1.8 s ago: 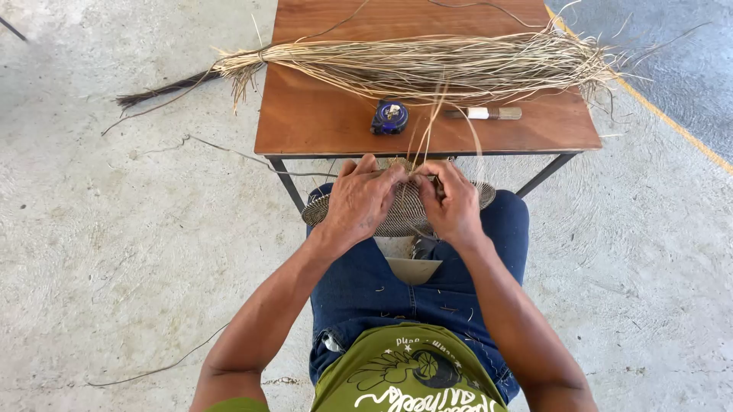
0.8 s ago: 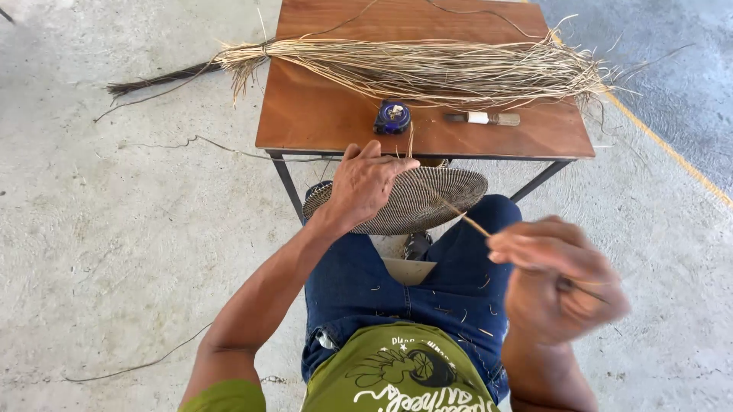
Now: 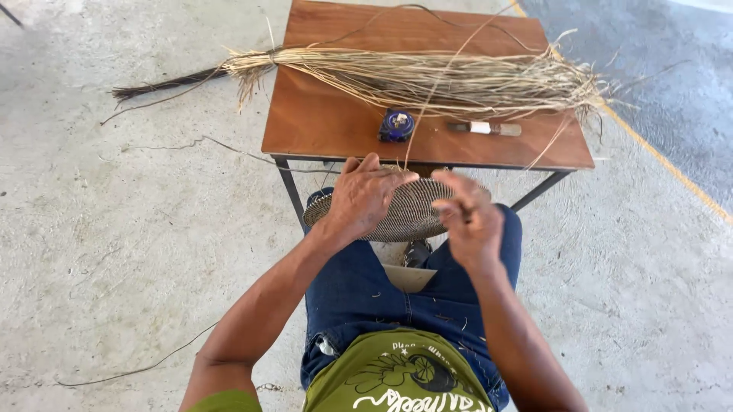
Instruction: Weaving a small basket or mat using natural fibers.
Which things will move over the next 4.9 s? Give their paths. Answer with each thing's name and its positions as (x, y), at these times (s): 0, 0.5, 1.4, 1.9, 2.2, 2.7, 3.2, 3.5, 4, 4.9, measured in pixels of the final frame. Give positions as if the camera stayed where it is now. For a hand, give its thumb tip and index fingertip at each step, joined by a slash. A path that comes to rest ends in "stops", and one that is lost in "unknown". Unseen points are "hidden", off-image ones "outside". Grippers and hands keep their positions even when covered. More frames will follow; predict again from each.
round woven fiber mat: (396, 209) (399, 217) (402, 210) (398, 211) (397, 211) (393, 214) (400, 217) (400, 218) (402, 219) (402, 227)
long pale fiber strand: (515, 177) (453, 245) (448, 135) (432, 134) (487, 262) (433, 265) (452, 324) (459, 297) (458, 286) (440, 294)
blue-handled awl: hidden hidden hidden hidden (694, 387) (581, 302) (496, 238) (454, 206) (444, 213) hidden
left hand: (398, 187)/(416, 175) (397, 209)/(413, 191) (402, 196)/(418, 176) (400, 197)/(417, 173) (402, 187)/(421, 171) (399, 217)/(422, 192) (393, 219)/(406, 197) (400, 215)/(401, 207) (397, 221)/(405, 208) (386, 245)/(391, 233)
right hand: (445, 201)/(445, 180) (428, 198)/(426, 194) (413, 196)/(417, 187) (422, 207)/(414, 198) (506, 242)/(506, 230) (417, 168)/(413, 162) (412, 227)/(412, 218) (425, 189)/(427, 181) (417, 203)/(416, 198) (410, 237)/(419, 229)

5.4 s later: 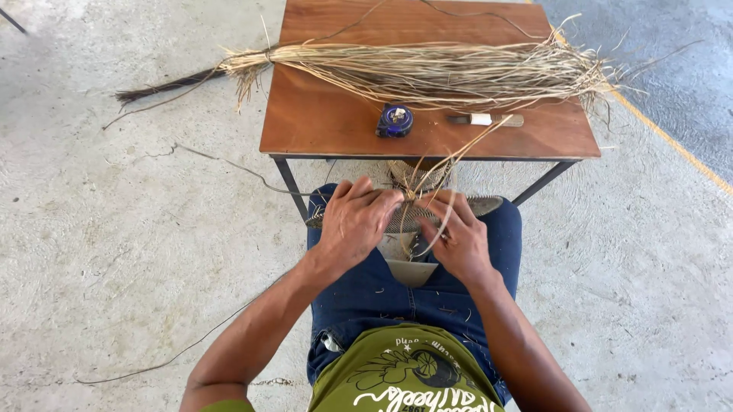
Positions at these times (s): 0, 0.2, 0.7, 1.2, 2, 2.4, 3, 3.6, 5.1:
long pale fiber strand: (444, 223) (463, 215) (449, 153) (428, 121) (420, 117) (442, 236) (453, 192) (490, 228) (364, 149)
blue-handled awl: hidden hidden hidden hidden hidden (477, 231) (495, 210) hidden hidden
left hand: (396, 208)/(399, 196) (400, 213)/(405, 201) (397, 183)/(427, 169) (396, 180)/(417, 166) (398, 181)/(416, 165) (396, 178)/(416, 166) (393, 178)/(414, 162) (403, 194)/(402, 185) (408, 199)/(418, 186)
right hand: (419, 220)/(421, 201) (427, 200)/(426, 194) (423, 159)/(421, 159) (415, 191)/(420, 179) (415, 189)/(409, 181) (494, 209)/(475, 176) (458, 193)/(478, 168) (424, 184)/(421, 178) (405, 146)/(399, 123)

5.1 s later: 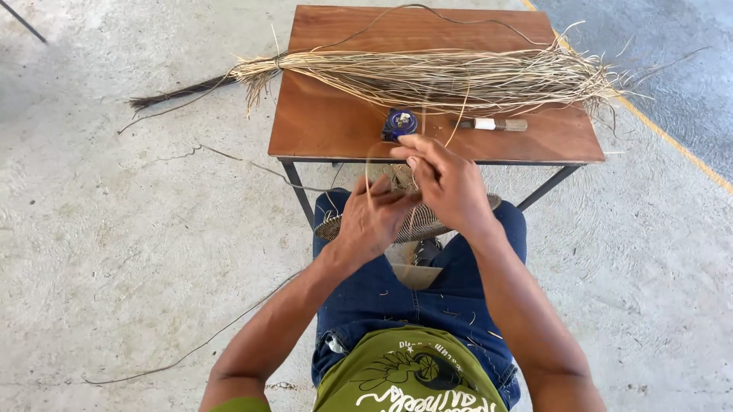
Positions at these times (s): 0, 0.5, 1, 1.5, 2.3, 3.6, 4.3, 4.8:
long pale fiber strand: (372, 160) (460, 270) (471, 272) (459, 259) (465, 235) (442, 117) (504, 156) (471, 281)
blue-handled awl: hidden hidden hidden hidden hidden hidden (437, 246) (521, 280)
left hand: (412, 210)/(422, 198) (408, 220)/(417, 191) (400, 221)/(416, 197) (405, 221)/(409, 210) (411, 215)/(409, 207) (405, 191)/(414, 174) (406, 198)/(419, 179) (403, 215)/(412, 184)
right hand: (411, 158)/(405, 137) (426, 189)/(426, 186) (424, 196)/(424, 192) (418, 206)/(419, 202) (430, 203)/(435, 199) (424, 216)/(430, 191) (437, 213)/(434, 212) (574, 274)/(562, 271)

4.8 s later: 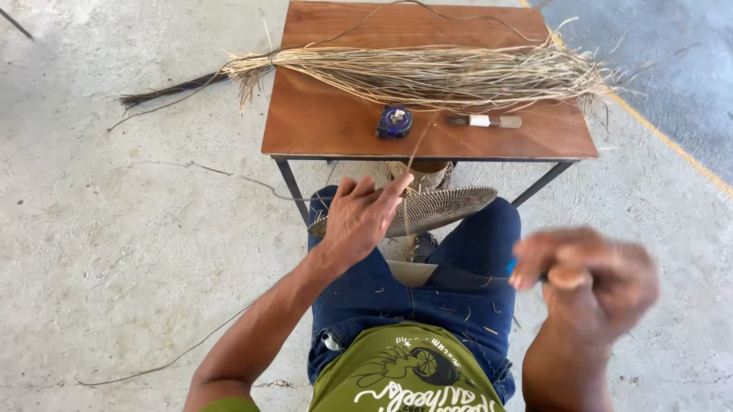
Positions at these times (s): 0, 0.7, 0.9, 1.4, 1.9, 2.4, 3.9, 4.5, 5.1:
long pale fiber strand: (470, 272) (515, 349) (519, 346) (504, 316) (506, 128) (498, 113) (400, 217) (480, 242) (481, 245)
blue-handled awl: (521, 270) hidden hidden hidden hidden hidden hidden (457, 240) (452, 217)
left hand: (399, 203)/(407, 171) (390, 247)/(388, 240) (394, 237)/(394, 226) (406, 205)/(406, 195) (406, 202)/(419, 188) (407, 191)/(425, 173) (405, 199)/(420, 181) (402, 209)/(406, 190) (401, 212)/(406, 195)
right hand: (576, 264)/(564, 260) (430, 240)/(434, 227) (433, 233)/(438, 224) (413, 218)/(421, 204) (436, 174)/(436, 172) (419, 192)/(429, 185) (426, 165)/(422, 158) (429, 182)/(424, 186) (429, 182)/(426, 188)

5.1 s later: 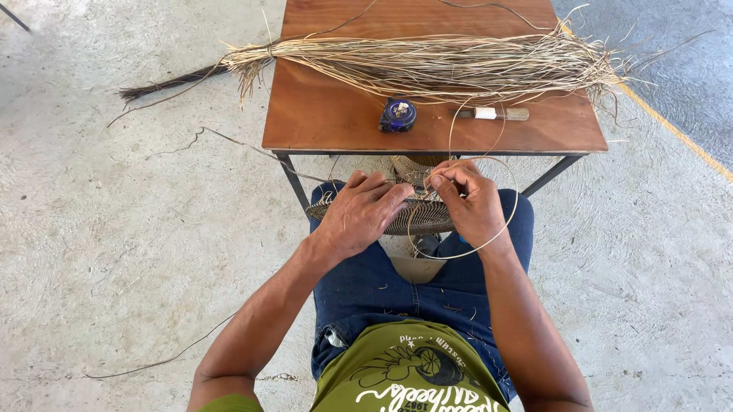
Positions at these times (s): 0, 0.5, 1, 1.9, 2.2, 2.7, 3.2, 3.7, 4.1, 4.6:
long pale fiber strand: (487, 243) (465, 235) (471, 229) (475, 212) (484, 212) (451, 144) (431, 118) (467, 145) (417, 191) (474, 209)
blue-handled awl: (457, 214) (452, 196) (447, 192) hidden hidden (475, 209) hidden hidden hidden hidden
left hand: (405, 209)/(410, 192) (404, 208)/(411, 190) (404, 208)/(405, 195) (411, 199)/(419, 184) (414, 196)/(414, 185) (413, 180)/(434, 170) (414, 177)/(429, 164) stops
right hand: (433, 179)/(430, 185) (423, 190)/(425, 195) (419, 188)/(421, 195) (478, 176)/(485, 170) (433, 187)/(436, 181) (428, 165)/(429, 164) (418, 187)/(420, 183) (418, 191)/(419, 180) (402, 231)/(406, 205) (428, 207)/(416, 193)

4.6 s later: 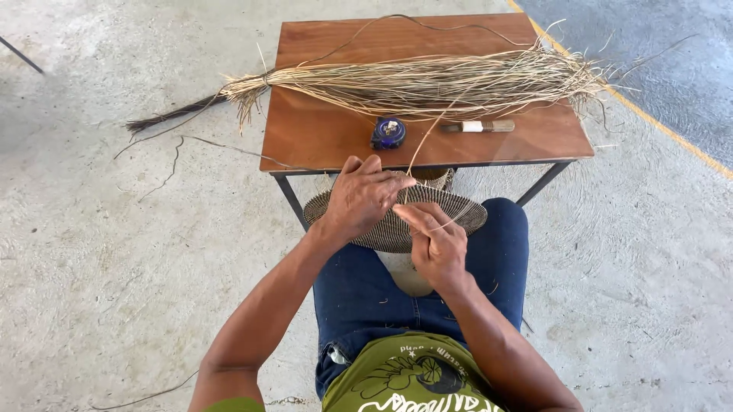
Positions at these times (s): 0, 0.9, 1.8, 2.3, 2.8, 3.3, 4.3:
round woven fiber mat: (395, 216) (396, 235) (397, 236) (397, 237) (399, 235) (398, 238) (393, 222)
long pale fiber strand: (458, 215) (567, 336) (552, 335) (557, 333) (566, 328) (561, 329) (550, 312)
left hand: (401, 193)/(412, 178) (383, 254)/(375, 248) (380, 251)/(361, 245) (377, 250)/(371, 240) (383, 253)/(393, 245) (383, 263)/(372, 242) (389, 226)/(390, 217)
right hand: (414, 217)/(401, 203) (418, 252)/(415, 243) (422, 243)/(421, 237) (418, 246)/(419, 240) (415, 250)/(413, 244) (416, 246)/(415, 239) (417, 225)/(418, 214)

